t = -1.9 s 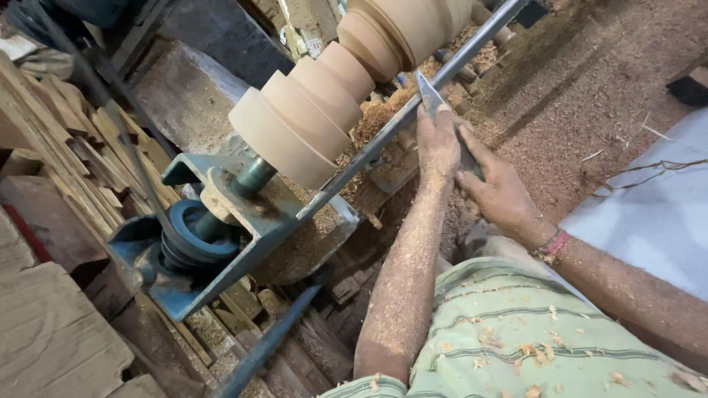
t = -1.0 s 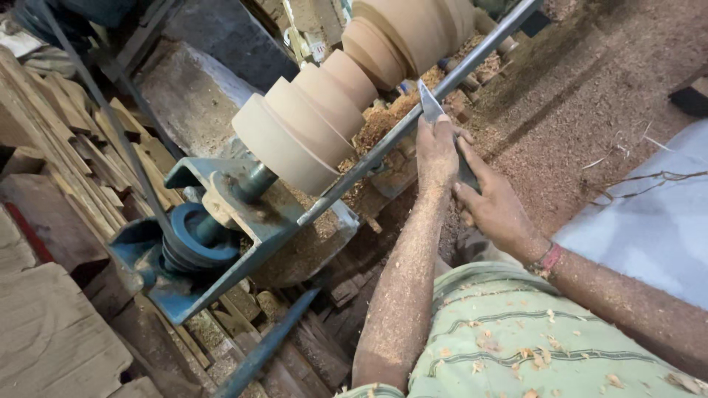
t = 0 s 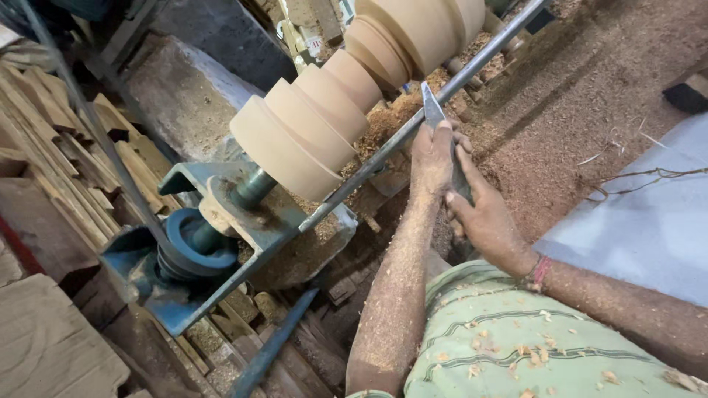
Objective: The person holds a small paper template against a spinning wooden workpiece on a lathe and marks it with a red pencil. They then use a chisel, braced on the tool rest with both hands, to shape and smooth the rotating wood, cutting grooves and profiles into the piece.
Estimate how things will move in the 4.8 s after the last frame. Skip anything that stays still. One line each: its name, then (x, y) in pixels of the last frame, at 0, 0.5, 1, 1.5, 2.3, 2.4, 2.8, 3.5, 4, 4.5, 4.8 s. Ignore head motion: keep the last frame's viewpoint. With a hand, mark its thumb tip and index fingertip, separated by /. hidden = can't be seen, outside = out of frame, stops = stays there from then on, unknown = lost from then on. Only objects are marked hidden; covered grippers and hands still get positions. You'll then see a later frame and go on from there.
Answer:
left hand: (444, 123)/(455, 126) (441, 121)/(454, 128) (437, 117)/(452, 126) (436, 114)/(450, 124) (445, 112)/(448, 115) (446, 112)/(448, 114) (449, 116)/(454, 111) (450, 113)/(459, 110) (444, 110)/(457, 117) (445, 118)/(457, 124) (444, 114)/(457, 123)
right hand: (446, 198)/(458, 145) (437, 197)/(454, 148) (437, 193)/(451, 144) (439, 190)/(450, 139) (453, 194)/(463, 141) (454, 193)/(463, 141) (460, 197)/(466, 143) (462, 193)/(465, 142) (456, 190)/(462, 139) (445, 199)/(458, 149) (446, 194)/(456, 145)

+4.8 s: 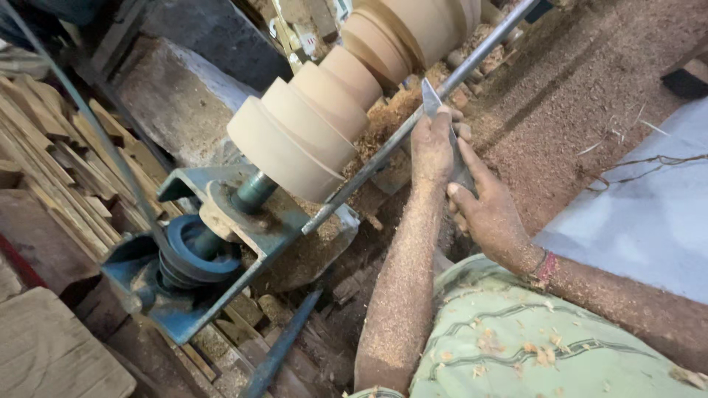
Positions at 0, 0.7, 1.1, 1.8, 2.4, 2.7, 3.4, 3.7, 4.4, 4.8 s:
flat steel chisel: (451, 144) (447, 148) (448, 147) (447, 141) (447, 134) (461, 142) (474, 133) (476, 130) (462, 139) (463, 140)
left hand: (444, 109)/(457, 117) (440, 113)/(454, 124) (440, 110)/(460, 124) (439, 106)/(458, 121) (434, 93)/(454, 107) (449, 105)/(454, 103) (455, 93)/(463, 91) (455, 93)/(460, 92) (449, 101)/(460, 99) (454, 105)/(463, 102)
right hand: (449, 190)/(458, 140) (441, 198)/(456, 148) (444, 195)/(455, 148) (444, 189)/(457, 142) (450, 183)/(454, 133) (468, 192)/(473, 138) (483, 181)/(482, 122) (484, 174)/(481, 115) (465, 195)/(471, 136) (468, 191)/(472, 135)

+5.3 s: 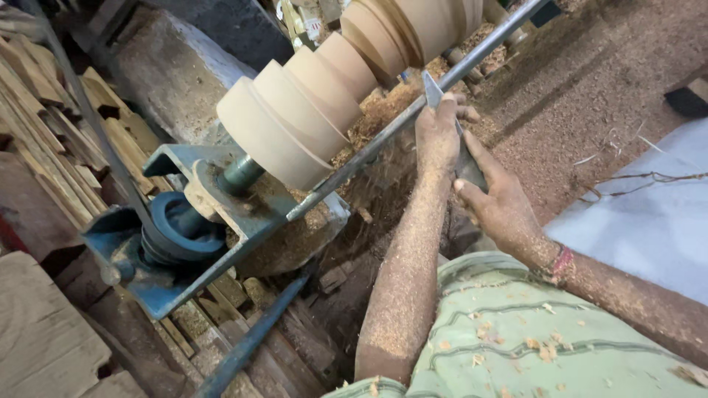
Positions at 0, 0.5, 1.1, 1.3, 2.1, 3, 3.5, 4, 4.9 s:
left hand: (448, 97)/(463, 100) (447, 96)/(463, 99) (449, 92)/(462, 98) (446, 81)/(462, 89) (439, 94)/(458, 99) (442, 97)/(460, 106) (442, 109)/(458, 116) (442, 99)/(460, 108) (438, 100)/(458, 112)
right hand: (457, 189)/(466, 133) (459, 186)/(468, 134) (460, 184)/(469, 129) (463, 177)/(469, 124) (454, 176)/(461, 119) (454, 185)/(462, 128) (457, 193)/(464, 134) (454, 186)/(461, 129) (442, 188)/(454, 132)

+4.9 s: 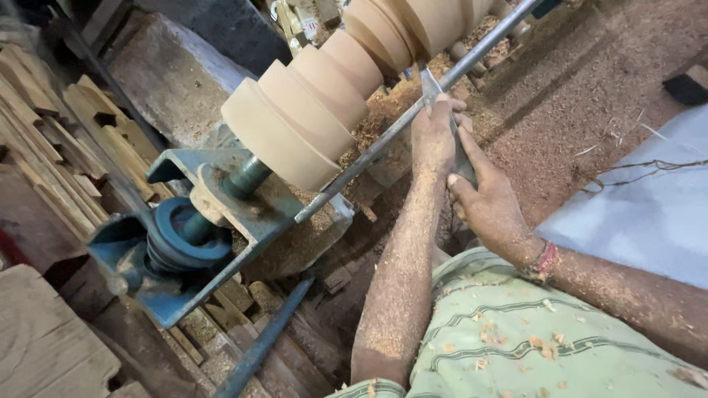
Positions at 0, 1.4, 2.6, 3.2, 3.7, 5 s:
flat steel chisel: (452, 133) (482, 118) (481, 111) (488, 113) (482, 104) (476, 120)
left hand: (441, 96)/(462, 107) (460, 85)/(462, 78) (458, 76)/(473, 77) (463, 82)/(480, 92) (452, 74)/(458, 85) (454, 81)/(459, 90)
right hand: (449, 183)/(460, 127) (495, 170)/(490, 113) (500, 160)/(496, 106) (514, 150)/(502, 99) (512, 147)/(498, 96) (499, 171)/(490, 115)

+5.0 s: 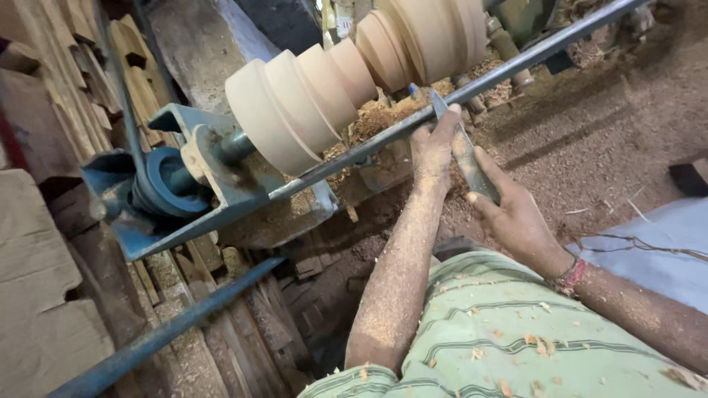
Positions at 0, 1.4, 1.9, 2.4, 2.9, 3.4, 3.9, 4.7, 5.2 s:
flat steel chisel: (464, 151) (468, 153) (468, 152) (469, 173) (465, 158) (464, 155) (470, 149) (469, 172) (463, 156)
left hand: (454, 111)/(458, 120) (456, 126)/(451, 121) (460, 127)/(457, 120) (463, 141)/(463, 137) (452, 125)/(464, 128) (451, 118)/(463, 120) (455, 118)/(469, 116) (453, 141)/(475, 142) (447, 115)/(459, 120)
right hand: (469, 203)/(476, 151) (471, 201)/(475, 146) (469, 194)/(473, 137) (469, 212)/(475, 156) (466, 207)/(472, 149) (461, 203)/(470, 151) (474, 200)/(480, 146) (477, 221)/(482, 168) (466, 201)/(474, 149)

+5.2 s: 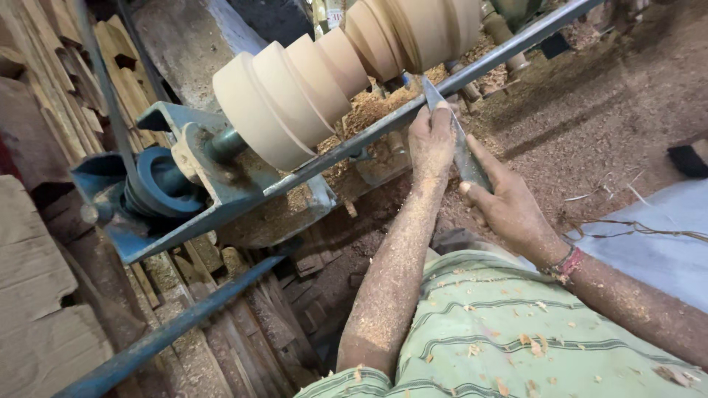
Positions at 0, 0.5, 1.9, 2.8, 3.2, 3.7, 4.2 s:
right hand: (464, 191)/(471, 138) (476, 185)/(477, 132) (472, 177)/(472, 124) (455, 187)/(461, 129) (462, 180)/(463, 124) (449, 195)/(459, 138) (454, 195)/(463, 134)

